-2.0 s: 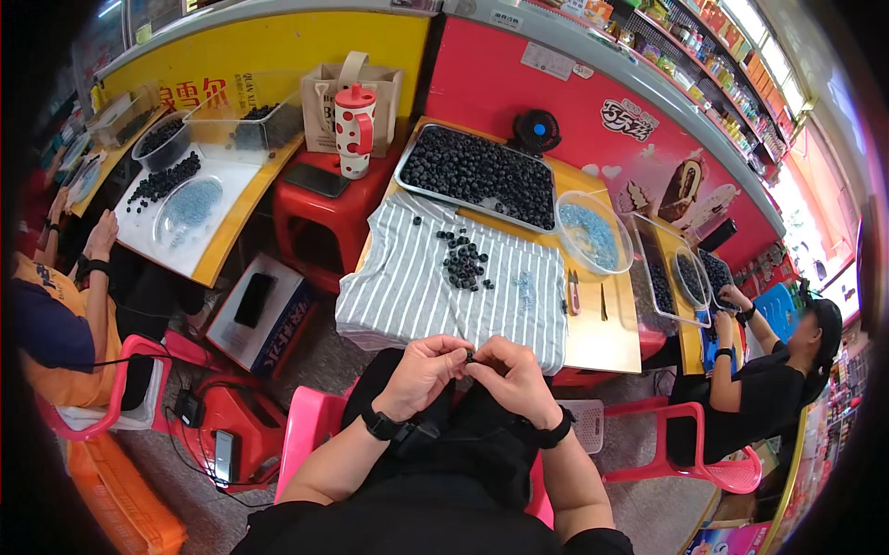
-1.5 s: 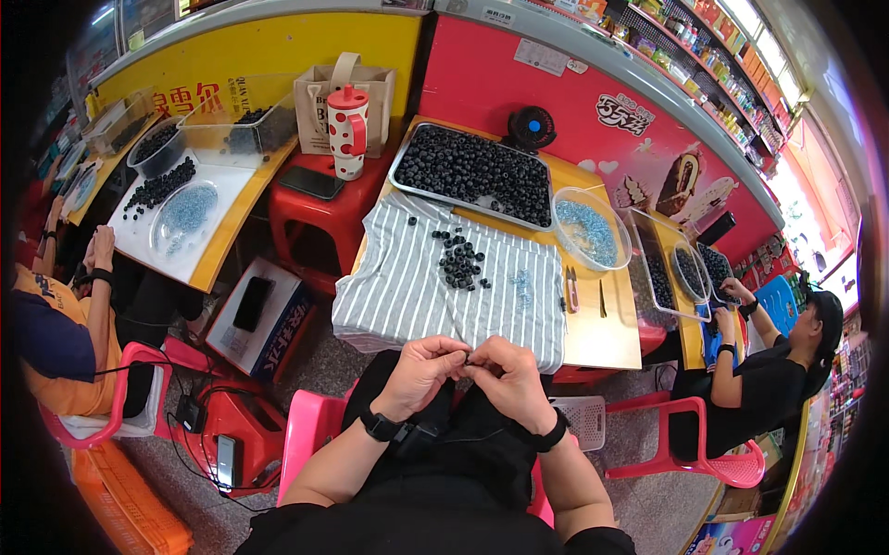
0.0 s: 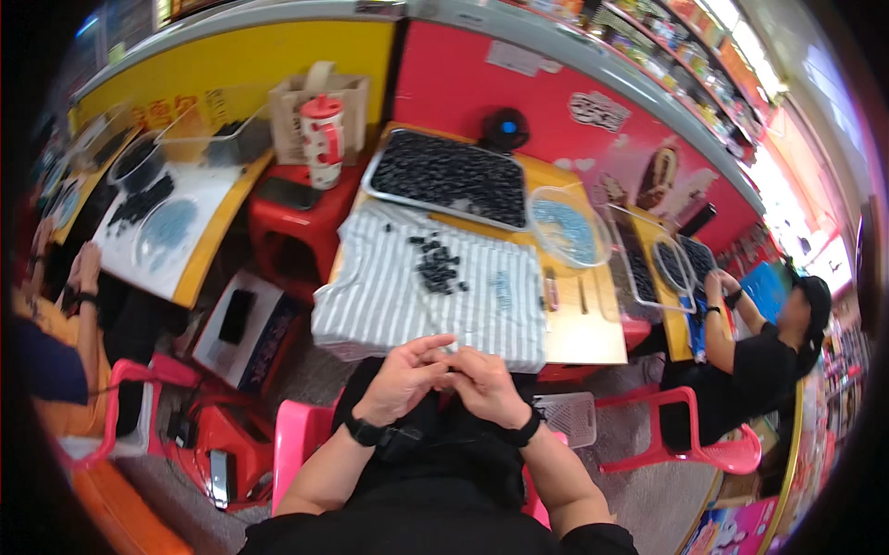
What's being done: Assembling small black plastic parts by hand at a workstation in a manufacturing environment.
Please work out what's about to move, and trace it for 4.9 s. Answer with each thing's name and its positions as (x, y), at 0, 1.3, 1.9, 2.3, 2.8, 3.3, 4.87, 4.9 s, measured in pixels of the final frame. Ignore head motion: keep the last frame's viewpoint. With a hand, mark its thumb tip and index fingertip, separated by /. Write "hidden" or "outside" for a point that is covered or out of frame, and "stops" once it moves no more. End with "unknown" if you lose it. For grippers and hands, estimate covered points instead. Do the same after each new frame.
small black plastic cap: hidden (534, 307) (499, 293) hidden hidden hidden hidden hidden
left hand: (443, 363)/(453, 337) (461, 319)/(472, 316) (504, 263)/(515, 271) (272, 68)/(273, 68) (267, 88)/(265, 84) (279, 84)/(281, 83) (460, 338)/(468, 327) (456, 335)/(463, 324)
right hand: (445, 376)/(441, 367) (537, 315)/(539, 305) (497, 318)/(503, 307) (513, 331)/(515, 329) (516, 341)/(517, 340) (512, 334)/(513, 334) (495, 319)/(497, 319) (496, 318)/(497, 318)

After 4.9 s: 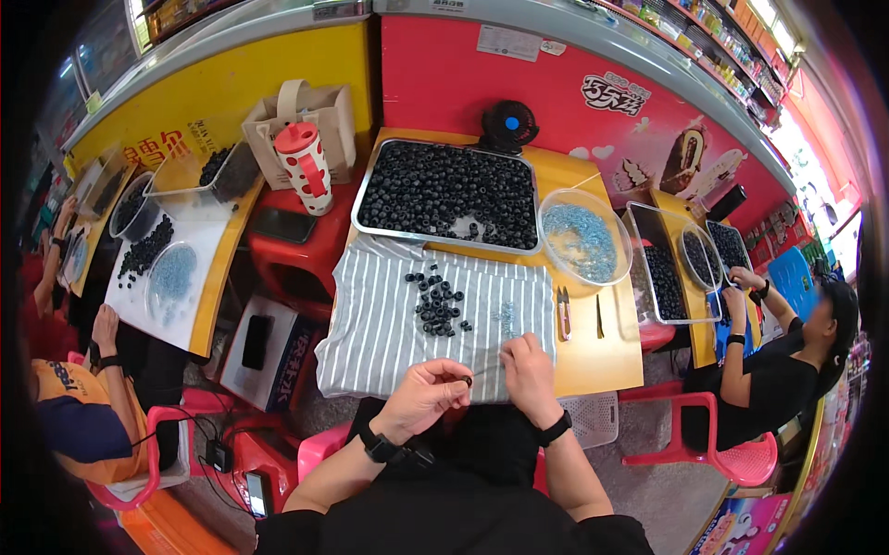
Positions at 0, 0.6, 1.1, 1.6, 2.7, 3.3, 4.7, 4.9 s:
small black plastic cap: (468, 380) (465, 394) (452, 373) (449, 371) (465, 367) (455, 378) hidden hidden
left hand: (461, 385)/(469, 372) (456, 395)/(465, 387) (444, 375)/(452, 362) (441, 375)/(450, 365) (456, 368)/(463, 356) (451, 375)/(462, 346) (457, 371)/(472, 364) (453, 367)/(469, 358)
right hand: (508, 352)/(509, 352) (468, 396)/(475, 394) (477, 337)/(479, 326) (479, 345)/(485, 342) (470, 374)/(473, 370) (457, 382)/(450, 370) (459, 316)/(463, 308) (464, 326)/(467, 318)

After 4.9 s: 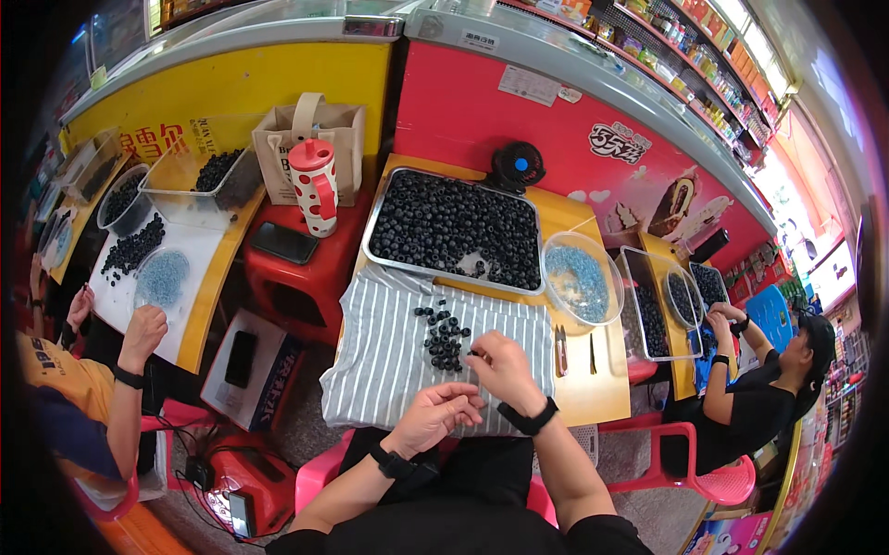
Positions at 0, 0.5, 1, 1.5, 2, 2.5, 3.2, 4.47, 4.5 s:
small black plastic cap: (471, 354) (465, 402) (467, 410) (470, 408) (466, 403) stops
left hand: (461, 399)/(476, 390) (455, 404)/(468, 394) (459, 410)/(462, 406) (462, 410)/(464, 403) (458, 402)/(465, 398) (454, 400)/(460, 392) stops
right hand: (470, 360)/(473, 352) (475, 411)/(472, 395) (502, 389)/(505, 379) (503, 386)/(506, 376) (497, 386)/(499, 384) (466, 414)/(470, 410) (475, 389)/(482, 379) (467, 414)/(471, 409) (466, 414)/(471, 410)

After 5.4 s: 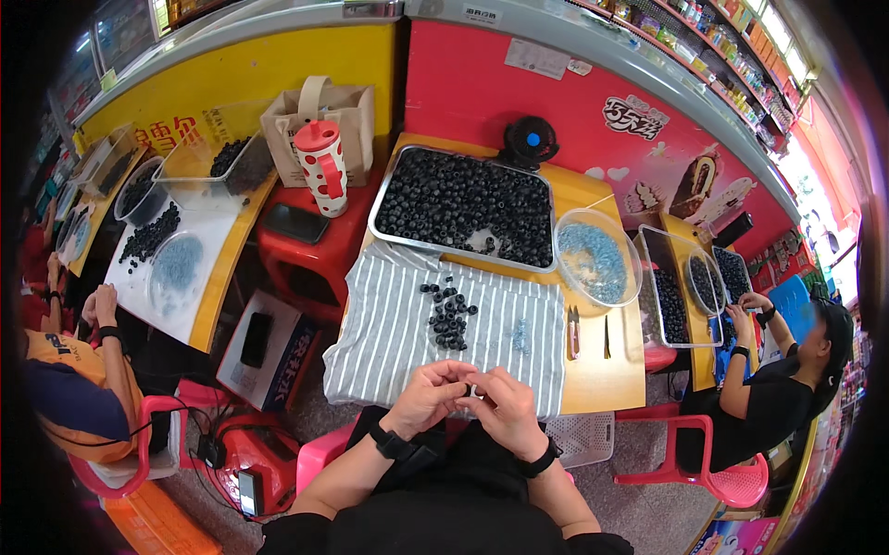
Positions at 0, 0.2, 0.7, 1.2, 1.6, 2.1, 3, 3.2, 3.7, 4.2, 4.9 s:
small black plastic cap: hidden hidden hidden hidden hidden (466, 352) (465, 380) (466, 379) (467, 379) hidden hidden
left hand: (463, 384)/(472, 368) (456, 391)/(468, 372) (448, 388)/(459, 374) (442, 376)/(461, 369) (459, 396)/(467, 400) (463, 387)/(471, 390) (458, 383)/(467, 377) (458, 382)/(467, 376) (460, 381)/(470, 374) (476, 378)/(480, 355) (479, 371)/(483, 377)
right hand: (468, 399)/(471, 384) (460, 403)/(460, 380) (453, 406)/(459, 396) (650, 320)/(661, 307) (471, 368)/(475, 356) (470, 356)/(477, 349) (517, 364)/(522, 354) (522, 360)/(529, 353) (524, 361)/(528, 358) (507, 371)/(506, 368) (498, 379)/(498, 377)

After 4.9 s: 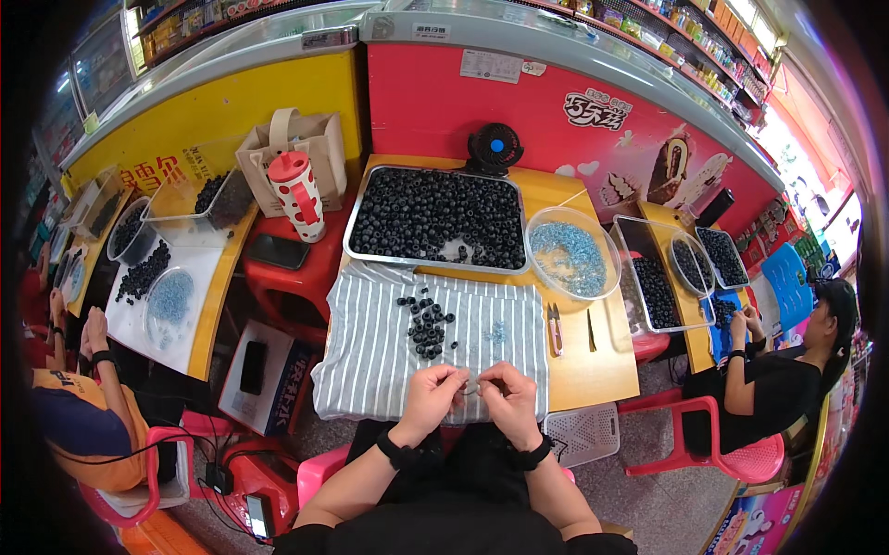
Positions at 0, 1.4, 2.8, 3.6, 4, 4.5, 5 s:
left hand: (465, 376)/(469, 381) (450, 383)/(448, 373) (437, 383)/(451, 381) (434, 383)/(444, 369) (435, 387)/(444, 373) stops
right hand: (484, 382)/(483, 380) (488, 378)/(488, 379) (465, 377)/(468, 376) (471, 385)/(466, 380) (459, 388)/(457, 383) (453, 388)/(451, 386) (454, 389)/(450, 382)

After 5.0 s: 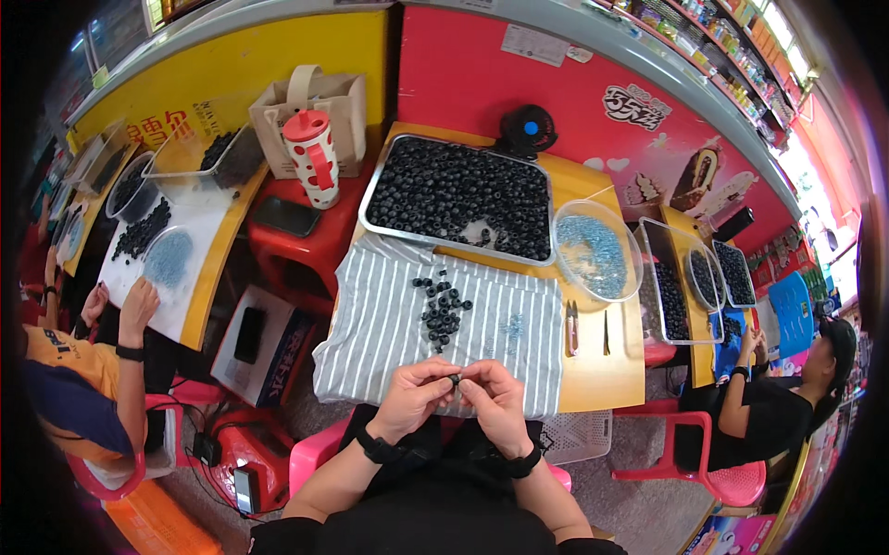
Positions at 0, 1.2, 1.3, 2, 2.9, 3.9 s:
small black plastic cap: hidden hidden hidden (456, 344) (459, 385) (457, 387)
right hand: (465, 382)/(461, 374) (686, 310)/(682, 310) (694, 308)/(691, 308) (454, 350)/(457, 340) (505, 341)/(502, 333) (464, 389)/(466, 391)

